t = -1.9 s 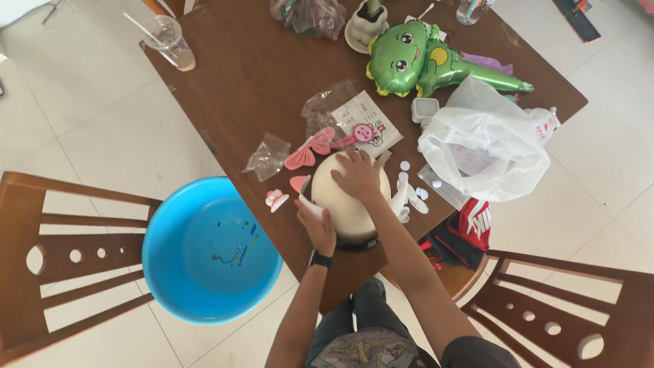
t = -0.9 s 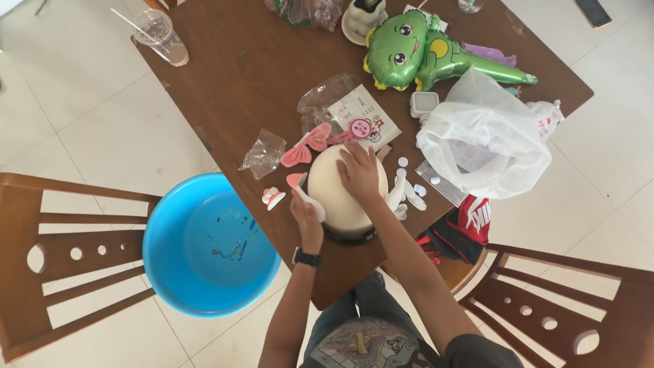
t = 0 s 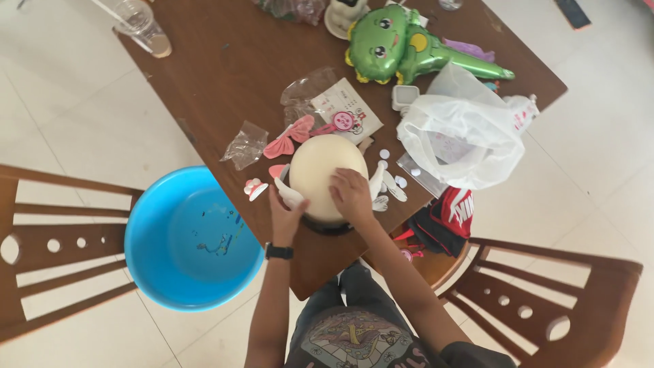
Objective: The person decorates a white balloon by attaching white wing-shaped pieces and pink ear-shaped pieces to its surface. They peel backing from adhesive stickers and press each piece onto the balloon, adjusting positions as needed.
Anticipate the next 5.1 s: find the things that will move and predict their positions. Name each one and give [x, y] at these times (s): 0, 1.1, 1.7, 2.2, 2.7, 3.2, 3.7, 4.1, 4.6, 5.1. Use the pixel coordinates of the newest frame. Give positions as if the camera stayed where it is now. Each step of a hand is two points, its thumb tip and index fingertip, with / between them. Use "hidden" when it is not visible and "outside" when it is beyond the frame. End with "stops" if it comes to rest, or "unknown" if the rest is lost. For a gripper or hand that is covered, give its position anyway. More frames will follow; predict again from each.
left hand: [305, 202]/[275, 185] [306, 195]/[287, 184] [288, 171]/[291, 174] [285, 172]/[288, 172] [271, 180]/[265, 175] [273, 172]/[267, 164] [281, 176]/[265, 169] [292, 195]/[278, 171] [295, 194]/[282, 168] [284, 180]/[281, 169]
right hand: [333, 188]/[334, 179] [315, 157]/[315, 143] [316, 157]/[320, 135] [316, 156]/[319, 135] [317, 157]/[321, 136] [316, 156]/[321, 136] [323, 151]/[327, 138] [370, 189]/[377, 162] [361, 195]/[363, 169] [376, 183]/[386, 168]

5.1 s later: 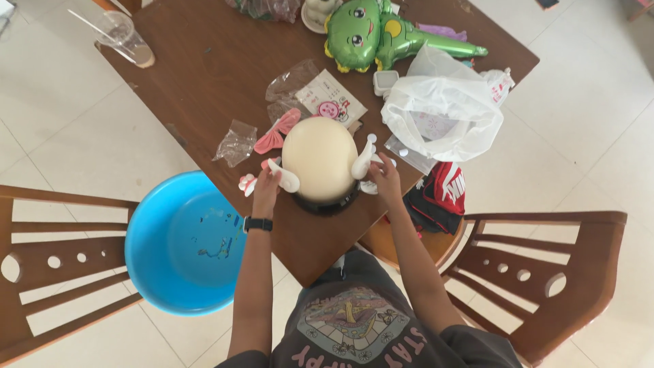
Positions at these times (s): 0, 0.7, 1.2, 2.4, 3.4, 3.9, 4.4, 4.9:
cream dome-shaped helmet (balloon-like): [320, 164] [326, 168] [322, 148] [326, 158] stops
white wing piece: [285, 177] [281, 164] [277, 154] [292, 173] stops
pink bow: [277, 131] [277, 131] [277, 131] [277, 131] [285, 123] [273, 116] stops
small clear plastic wrapper: [235, 143] [235, 143] [235, 143] [235, 143] [236, 135] [224, 133] [218, 125] [218, 125]
left hand: [280, 173]/[276, 163] [306, 150]/[298, 136] [319, 129]/[309, 112] [302, 184]/[288, 160] [280, 144]/[270, 132] [267, 131]/[256, 131] [244, 159]/[240, 158] [253, 170]/[248, 169]
right hand: [371, 166]/[379, 151] [340, 143]/[343, 133] [326, 124]/[325, 115] [366, 149]/[372, 140] [310, 130]/[309, 119] [314, 122]/[312, 116] [314, 125]/[312, 118] [274, 169]/[273, 160]

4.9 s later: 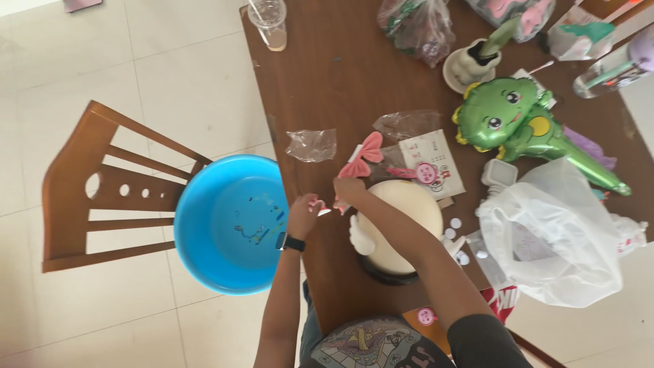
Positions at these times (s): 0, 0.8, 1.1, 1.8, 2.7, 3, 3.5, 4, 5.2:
cream dome-shaped helmet (balloon-like): [400, 230] [400, 230] [400, 230] [396, 240] [398, 236] [397, 232] [393, 239] [394, 255] [391, 230]
white wing piece: [360, 237] [360, 237] [360, 237] [360, 237] [360, 237] [360, 237] [360, 237] [360, 237] [349, 226]
white wing piece: [454, 247] [454, 247] [454, 247] [454, 247] [454, 247] [454, 247] [454, 247] [454, 247] [428, 241]
pink ear piece: [340, 204] [342, 199] [369, 228] [441, 240] [440, 244] [439, 251] [432, 258] [433, 262] [444, 257]
left hand: [320, 203]/[315, 198] [329, 207]/[333, 200] [352, 221]/[357, 214] [404, 242]/[404, 218] [410, 285]/[418, 268] [402, 285]/[414, 271] [394, 306]/[406, 293] [388, 307]/[392, 298] [382, 264]/[371, 269]
right hand: [337, 206]/[341, 196] [338, 196]/[335, 188] [377, 228]/[371, 214] [448, 235]/[450, 227] [448, 241]/[448, 232] [444, 249]/[449, 241] [439, 254]/[444, 246] [440, 256]/[445, 249] [453, 251]/[449, 246]

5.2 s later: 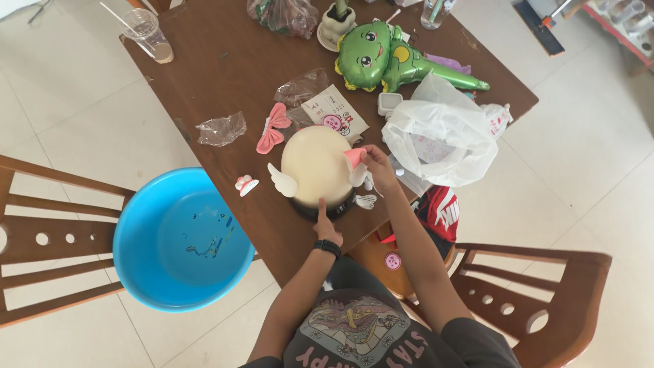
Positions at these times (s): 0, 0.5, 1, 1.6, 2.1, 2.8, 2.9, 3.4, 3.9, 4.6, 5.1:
cream dome-shaped helmet (balloon-like): [318, 169] [316, 162] [315, 154] [325, 150] [324, 146] [322, 138] [321, 139] [318, 143] [313, 156] stops
white wing piece: [283, 182] [270, 162] [269, 152] [279, 152] [280, 150] [276, 139] [278, 136] [280, 135] [273, 162] [270, 145] [272, 137]
white wing piece: [359, 175] [346, 161] [346, 138] [353, 131] [353, 127] [349, 116] [353, 119] [357, 135] [350, 157] [348, 148] [351, 141]
pink ear piece: [355, 157] [340, 143] [311, 156] [317, 161] [327, 145] [329, 101] [327, 100] [339, 107] [330, 126] [335, 124] [334, 112]
left hand: [319, 199]/[321, 218] [304, 187]/[299, 212] [326, 186]/[292, 199] [352, 206]/[316, 194] [347, 193]/[337, 164] [340, 177]/[341, 142] [341, 180]/[345, 145] [335, 185]/[344, 160] [330, 202]/[340, 185] [326, 192]/[339, 172] [328, 184]/[341, 166]
right hand: [362, 153]/[359, 153] [349, 137]/[345, 136] [321, 153]/[320, 149] [323, 161]/[325, 152] [334, 145]/[336, 139] [332, 95]/[333, 90] [331, 94]/[332, 89] [346, 103]/[346, 99] [337, 123]/[339, 120] [342, 120]/[344, 113] [339, 107]/[341, 103]

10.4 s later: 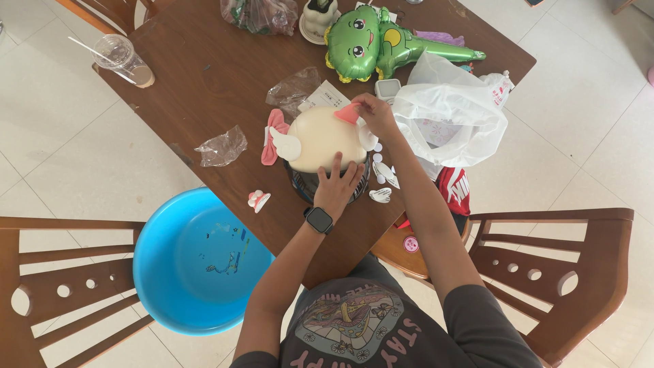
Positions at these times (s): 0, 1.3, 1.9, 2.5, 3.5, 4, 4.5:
cream dome-shaped helmet (balloon-like): [328, 152] [327, 154] [329, 172] stops
white wing piece: [286, 144] [286, 151] [294, 184] stops
white wing piece: [367, 136] [366, 140] [373, 165] [374, 177] [370, 182] hidden hidden
pink ear piece: [347, 113] [346, 120] [354, 157] stops
left hand: [345, 186]/[360, 162] [346, 190]/[360, 168] [348, 217]/[361, 199] [352, 223]/[362, 205] [343, 168]/[342, 157] stops
right hand: [355, 108]/[355, 103] [354, 115]/[352, 105] [391, 140]/[391, 136] [376, 166]/[375, 152] [360, 162]/[361, 154] [354, 168]/[354, 153] [355, 168]/[355, 155]

